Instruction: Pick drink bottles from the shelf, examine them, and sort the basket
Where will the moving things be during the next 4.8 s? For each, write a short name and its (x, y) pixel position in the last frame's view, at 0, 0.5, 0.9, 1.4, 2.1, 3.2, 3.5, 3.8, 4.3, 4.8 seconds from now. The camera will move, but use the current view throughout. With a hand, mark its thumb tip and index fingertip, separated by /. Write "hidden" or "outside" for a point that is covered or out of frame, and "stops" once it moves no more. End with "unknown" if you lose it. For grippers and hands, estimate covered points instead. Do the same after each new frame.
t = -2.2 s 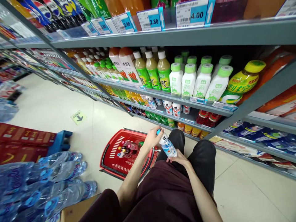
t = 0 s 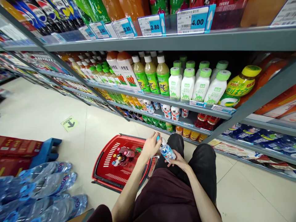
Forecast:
white drink bottle with blue cap: (166, 151) (166, 151) (167, 153) (165, 153) (163, 152) (161, 134) (155, 113) (155, 110) stops
left hand: (161, 137)/(161, 138) (160, 139)/(162, 139) (158, 141)/(160, 141) (156, 142)/(158, 143) (150, 150)/(155, 145) (156, 130)/(158, 128) (151, 113)/(151, 109) (153, 108)/(153, 105) (153, 104)/(155, 104) (154, 104)/(156, 102)
right hand: (168, 160)/(168, 154) (171, 154)/(169, 151) (173, 152)/(170, 152) (168, 164)/(173, 155) (169, 161)/(172, 149) (174, 148)/(172, 148) stops

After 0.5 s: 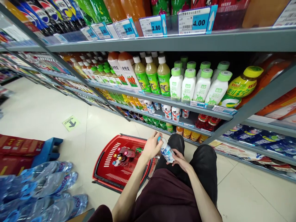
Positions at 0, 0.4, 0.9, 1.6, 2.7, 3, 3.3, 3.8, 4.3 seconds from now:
white drink bottle with blue cap: (166, 152) (168, 153) (165, 154) (164, 152) (162, 134) (156, 114) (156, 110) stops
left hand: (161, 139)/(163, 139) (159, 141)/(161, 141) (156, 142)/(158, 143) (151, 150)/(155, 145) (157, 131)/(159, 128) (151, 113)/(152, 109) (153, 108)/(154, 105) (154, 104)/(156, 104) (155, 104)/(157, 103)
right hand: (172, 155)/(169, 151) (173, 152)/(171, 152) (168, 165)/(173, 155) (169, 161)/(172, 149) (174, 148)/(173, 148) stops

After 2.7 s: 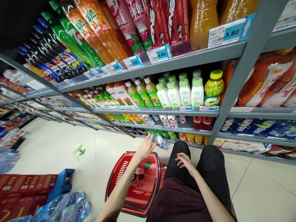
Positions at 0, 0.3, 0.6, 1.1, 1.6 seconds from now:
white drink bottle with blue cap: (161, 142) (153, 125) (154, 121) stops
left hand: (156, 140)/(158, 138) (149, 125)/(149, 122) (151, 120)/(152, 118) (152, 117)/(154, 116) (153, 116)/(154, 114)

